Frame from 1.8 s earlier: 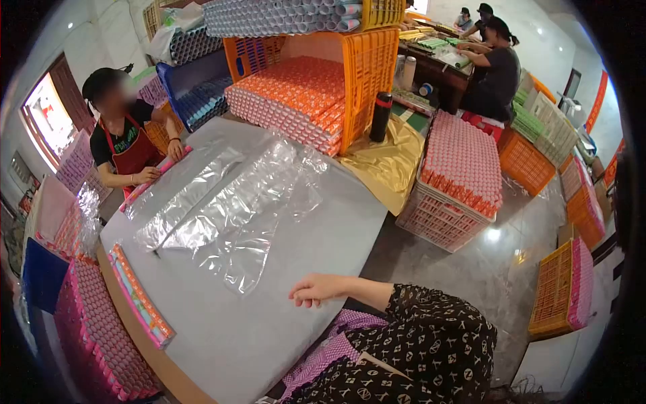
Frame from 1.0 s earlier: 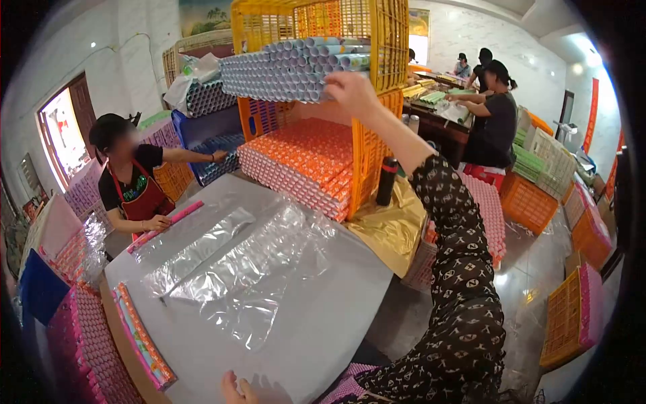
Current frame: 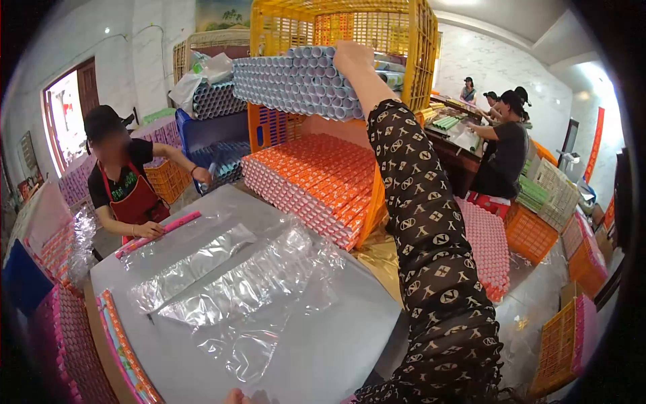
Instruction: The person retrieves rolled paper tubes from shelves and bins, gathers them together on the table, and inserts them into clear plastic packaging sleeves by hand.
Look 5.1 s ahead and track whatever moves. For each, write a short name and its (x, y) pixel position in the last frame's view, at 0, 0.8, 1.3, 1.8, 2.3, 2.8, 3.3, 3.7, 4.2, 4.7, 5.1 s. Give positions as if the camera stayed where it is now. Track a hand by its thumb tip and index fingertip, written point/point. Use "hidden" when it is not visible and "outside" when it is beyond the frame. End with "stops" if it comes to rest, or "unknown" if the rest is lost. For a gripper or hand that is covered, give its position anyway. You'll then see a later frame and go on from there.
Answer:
light blue patterned paper roll: hidden hidden (306, 49) (372, 14) (292, 126) (254, 328) (254, 372) (265, 390) (278, 398) (269, 400) (268, 398)
left hand: (249, 400)/(237, 392) (251, 397)/(241, 388) outside/(241, 397) outside/(240, 398) outside/(180, 402) (245, 402)/(205, 382) outside/(231, 401) outside outside outside outside
right hand: (342, 51)/(341, 49) (322, 56)/(322, 47) (315, 50)/(314, 44) outside (481, 18)/(468, 7) (325, 262)/(312, 263) (330, 302)/(320, 304) (331, 318)/(321, 327) (302, 391)/(278, 382) (295, 388)/(281, 381) (296, 384)/(281, 378)

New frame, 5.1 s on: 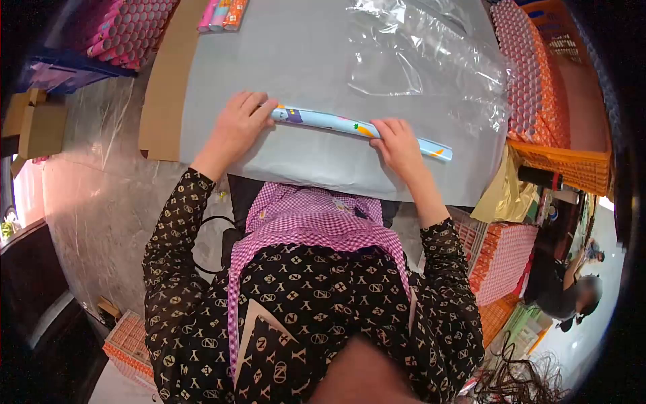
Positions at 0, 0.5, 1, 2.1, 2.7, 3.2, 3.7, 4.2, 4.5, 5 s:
light blue patterned paper roll: (343, 124) (336, 128) (324, 125) (296, 114) (297, 113) (299, 116) (323, 123) (338, 124) stops
pink patterned paper roll: hidden hidden hidden outside (89, 2) outside (253, 22) (339, 96) (337, 98) (335, 102)
left hand: (270, 122)/(273, 103) (257, 128)/(262, 108) (254, 127)/(258, 107) (247, 124)/(253, 103) (246, 123)/(253, 102) (247, 124)/(253, 104) (250, 124)/(255, 105) (250, 121)/(256, 101) (250, 118)/(253, 95) (250, 116)/(248, 104)
right hand: (374, 143)/(375, 123) (373, 147)/(374, 119) outside outside outside outside (388, 80)/(371, 69) (443, 137)/(421, 116) (439, 136)/(419, 118) (435, 138)/(417, 119)

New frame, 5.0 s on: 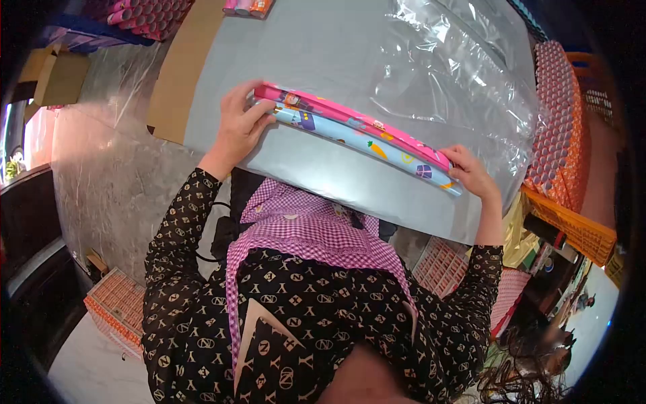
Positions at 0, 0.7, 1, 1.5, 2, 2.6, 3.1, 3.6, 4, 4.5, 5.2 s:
light blue patterned paper roll: (358, 141) (361, 142) (355, 140) (377, 145) (386, 149) (349, 132) (392, 154) (357, 137) (391, 156) (390, 150) (398, 154)
pink patterned paper roll: (359, 121) (368, 126) (372, 127) (387, 133) (393, 137) (350, 118) (398, 140) (359, 123) (399, 143) (398, 140) (404, 141)
left hand: (271, 116)/(272, 105) (272, 116)/(274, 104) (271, 116)/(276, 106) (272, 114)/(277, 105) (274, 115)/(278, 105) (251, 79)/(271, 64) (286, 94)/(295, 80) (277, 84)/(280, 67) (322, 135)/(333, 102) (307, 131)/(322, 104) (310, 129)/(323, 103)
right hand: (452, 175)/(438, 152) (447, 177)/(437, 152) (434, 173)/(435, 145) (332, 154)/(334, 109) (337, 150)/(350, 112) (335, 147)/(349, 111) (342, 150)/(354, 116) (344, 149)/(354, 115) (343, 152)/(353, 120) (344, 150)/(356, 126) (355, 149)/(372, 116)

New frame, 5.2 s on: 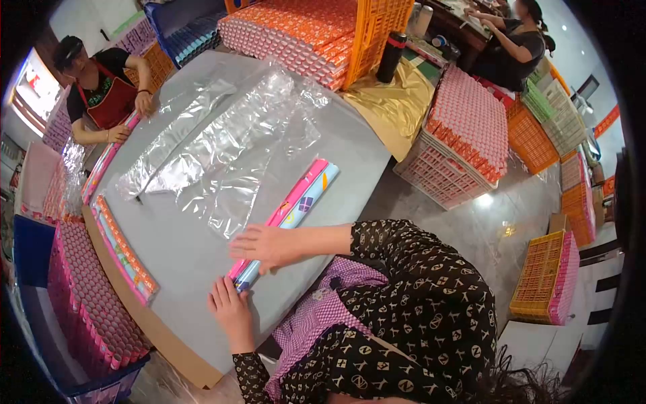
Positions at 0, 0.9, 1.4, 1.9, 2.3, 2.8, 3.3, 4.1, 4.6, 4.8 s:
orange patterned paper roll: hidden hidden hidden (333, 39) (375, 57) (349, 190) (315, 228) (299, 237) stops
left hand: (243, 293)/(225, 278) (244, 292)/(224, 279) (244, 291)/(224, 279) (243, 293)/(224, 279) (243, 294)/(225, 279) (242, 291)/(224, 278) (242, 290)/(226, 276) (263, 298)/(226, 275) stops
right hand: (261, 268)/(235, 251) (324, 44)/(312, 36) (323, 51)/(312, 42) (314, 64)/(302, 53) (408, 67)/(407, 46) (462, 145)/(444, 126) (385, 163)/(371, 156) (355, 173)/(338, 168) (351, 174)/(342, 180) (356, 169)/(358, 178)

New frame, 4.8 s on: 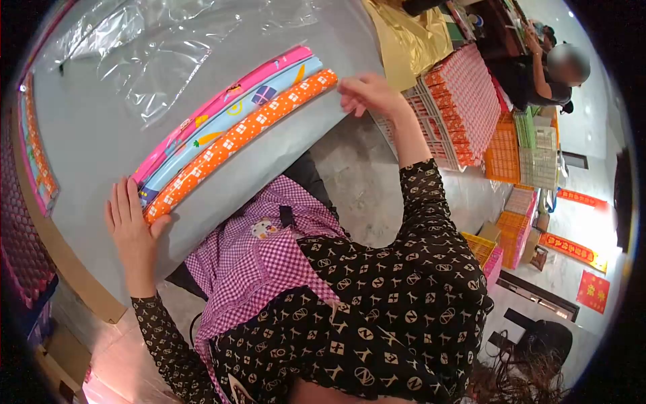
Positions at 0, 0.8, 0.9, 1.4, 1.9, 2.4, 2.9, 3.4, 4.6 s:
light blue patterned paper roll: (224, 119) (224, 119) (224, 119) (224, 119) (224, 119) (224, 119) (224, 119) (221, 122) (185, 149)
pink patterned paper roll: (216, 104) (216, 104) (216, 104) (216, 104) (216, 104) (216, 104) (216, 104) (213, 108) (175, 138)
orange patterned paper roll: (237, 136) (239, 134) (238, 134) (235, 139) (232, 143) (230, 147) (226, 145) (229, 141) (198, 163)
left hand: (170, 213)/(129, 177) (170, 215)/(128, 177) (170, 215)/(129, 177) (170, 214)/(128, 176) (169, 215)/(128, 176) (170, 215)/(127, 177) (171, 216)/(128, 175) (165, 218)/(130, 177) (93, 244)/(81, 229)
right hand: (342, 79)/(337, 91) (325, 66)/(326, 78) (326, 68)/(325, 76) (327, 74)/(320, 74) (329, 88)/(320, 78) (325, 98)/(315, 85) (320, 89)/(309, 77) (316, 90)/(306, 78) (203, 187)/(154, 146)

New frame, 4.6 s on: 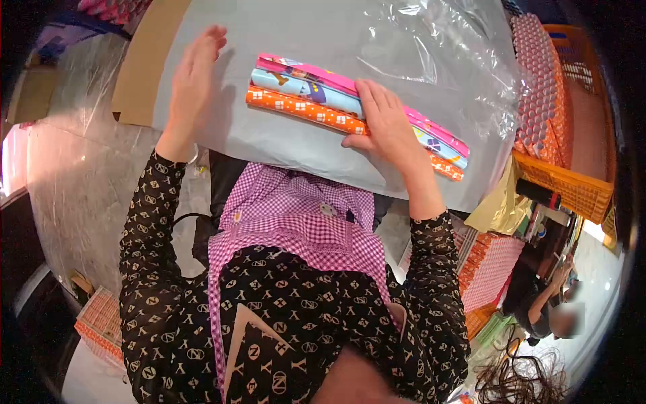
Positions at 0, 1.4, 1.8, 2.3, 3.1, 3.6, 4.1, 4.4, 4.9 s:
light blue patterned paper roll: (355, 106) (358, 108) (352, 113) (385, 118) (390, 125) (378, 117) stops
pink patterned paper roll: (357, 90) (362, 92) (363, 97) (391, 105) (396, 112) (384, 103) stops
orange patterned paper roll: (353, 125) (355, 127) (353, 129) (392, 140) (395, 144) (376, 135) stops
clear plastic sleeve: (419, 59) (419, 59) (419, 59) (419, 59) (430, 59) (322, 8) (351, 19) (342, 16) outside
left hand: (230, 53)/(228, 30) (257, 85)/(252, 48) (268, 75)/(272, 45) (274, 73)/(276, 52) (372, 41)/(373, 35) (180, 21)/(189, 14) (398, 71)/(401, 57) (397, 69)/(401, 56) unknown
right hand: (345, 144)/(360, 81) (349, 147)/(363, 79) (353, 143)/(367, 87) (351, 143)/(366, 89) stops

